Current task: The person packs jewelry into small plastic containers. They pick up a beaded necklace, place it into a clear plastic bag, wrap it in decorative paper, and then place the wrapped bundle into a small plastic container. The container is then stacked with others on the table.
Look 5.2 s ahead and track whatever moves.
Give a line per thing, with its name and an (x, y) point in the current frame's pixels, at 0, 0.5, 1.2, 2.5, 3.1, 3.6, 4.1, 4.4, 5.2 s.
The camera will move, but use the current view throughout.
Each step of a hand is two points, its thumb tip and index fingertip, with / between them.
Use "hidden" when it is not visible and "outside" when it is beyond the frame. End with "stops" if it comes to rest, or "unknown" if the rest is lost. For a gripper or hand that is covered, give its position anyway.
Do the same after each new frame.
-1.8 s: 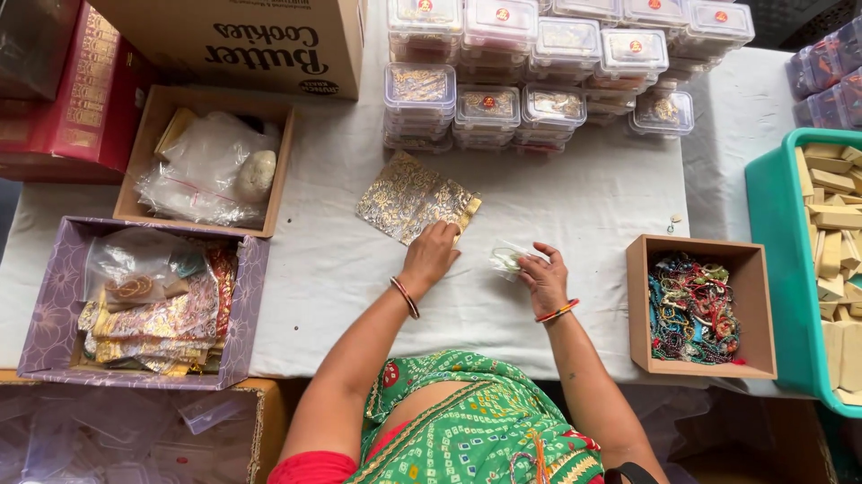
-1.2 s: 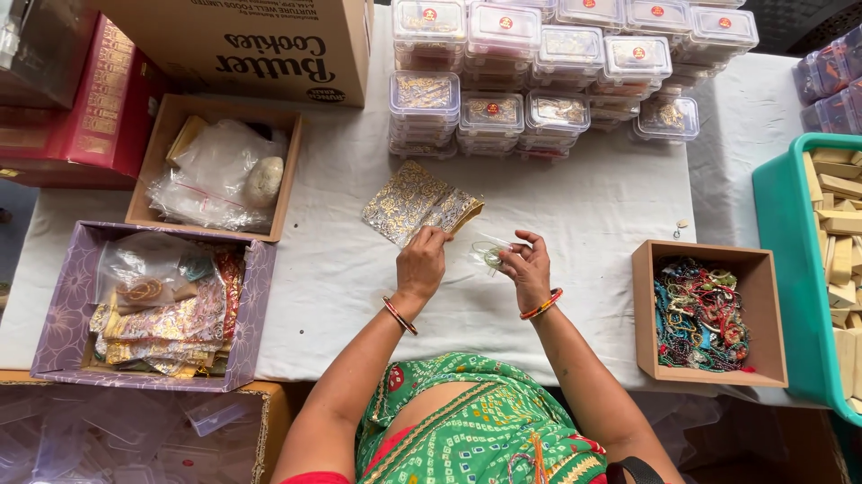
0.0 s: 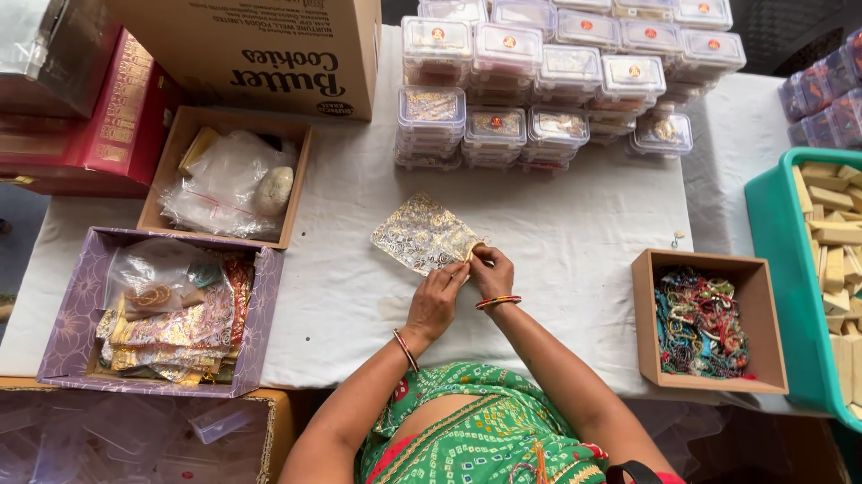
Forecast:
gold and silver patterned pouch: (426, 235) (430, 234) (432, 232) (426, 226) (459, 261) (466, 259) (463, 262) (463, 276) (481, 285)
left hand: (450, 288)/(464, 263) (443, 293)/(459, 267) (450, 291)/(463, 268) (420, 261)/(396, 238) (426, 249)/(413, 220) (447, 275)/(443, 271) (441, 278)/(445, 275) (437, 264)/(463, 247) (438, 277)/(443, 270)
right hand: (470, 258)/(474, 255) (457, 288)/(456, 269) (458, 251)/(444, 228) (463, 204)/(457, 197) (503, 237)/(509, 213) (503, 232)/(503, 212) (483, 238)/(481, 232) (484, 272)/(481, 277) (505, 267)/(499, 262)

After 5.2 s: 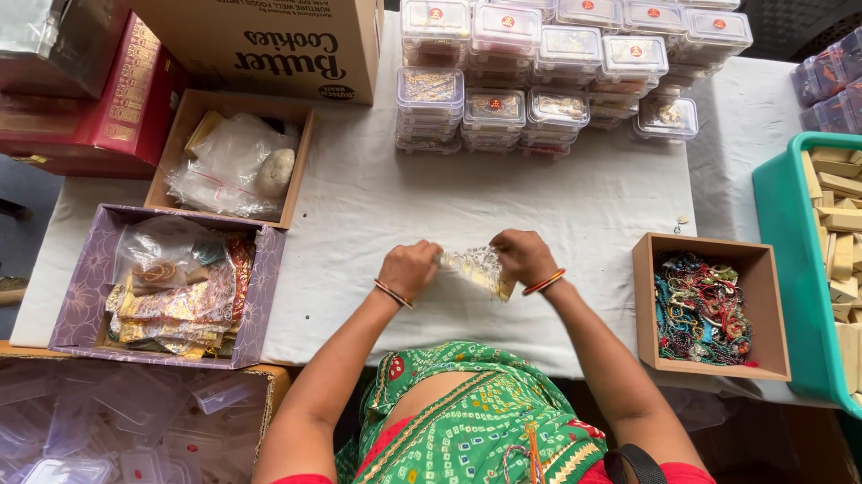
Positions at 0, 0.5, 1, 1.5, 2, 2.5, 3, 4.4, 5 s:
gold and silver patterned pouch: (475, 268) (478, 240) (491, 207) (478, 195) (473, 191) (474, 204) (464, 234) (466, 241) (474, 242)
left hand: (433, 259)/(438, 252) (439, 252)/(448, 241) (487, 244)/(482, 205) (468, 204)/(473, 177) (456, 181)/(467, 163) (458, 186)/(469, 179) (457, 243)/(446, 250) (456, 242)/(446, 210) (466, 238)/(470, 234)
right hand: (499, 250)/(494, 245) (508, 237)/(503, 211) (504, 179)/(496, 152) (504, 182)/(500, 155) (464, 242)/(457, 231) (488, 219)/(486, 209) (476, 234)/(479, 232) (481, 240)/(482, 232) (485, 237)/(486, 232)

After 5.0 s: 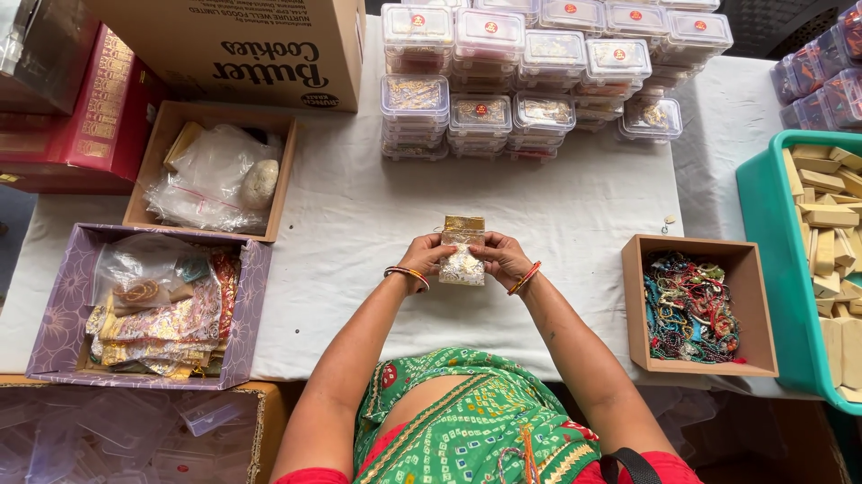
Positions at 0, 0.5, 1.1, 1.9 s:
left hand: (454, 247)/(457, 242) (447, 246)/(450, 241) (435, 232)/(443, 239) (465, 257)/(459, 245)

